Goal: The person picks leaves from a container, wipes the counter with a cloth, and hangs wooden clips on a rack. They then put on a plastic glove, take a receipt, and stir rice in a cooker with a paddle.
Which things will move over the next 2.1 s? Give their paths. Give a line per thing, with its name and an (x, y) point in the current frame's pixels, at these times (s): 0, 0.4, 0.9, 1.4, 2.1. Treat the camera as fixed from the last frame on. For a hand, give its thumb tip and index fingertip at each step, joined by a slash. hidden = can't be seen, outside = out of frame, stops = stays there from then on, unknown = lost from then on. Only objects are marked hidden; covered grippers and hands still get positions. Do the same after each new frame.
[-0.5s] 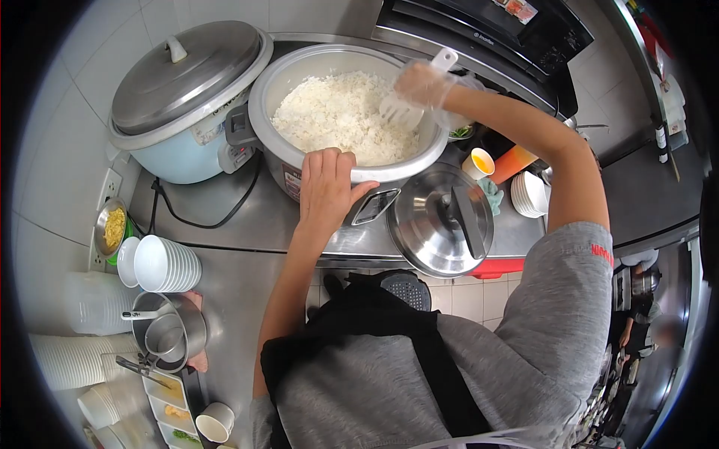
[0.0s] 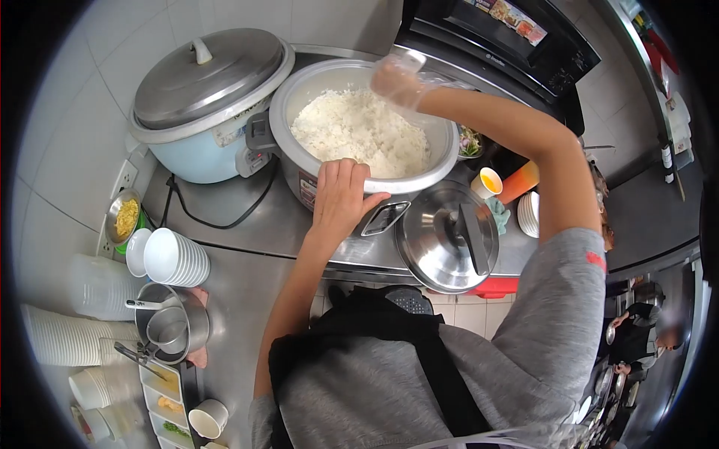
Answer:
white plastic rice paddle: (395, 85) (386, 86) (392, 98) (403, 107) (417, 106)
right hand: (393, 89)/(391, 85) (377, 80)/(379, 77) (384, 98)/(388, 95) (391, 111)/(394, 107) (408, 107)/(409, 106)

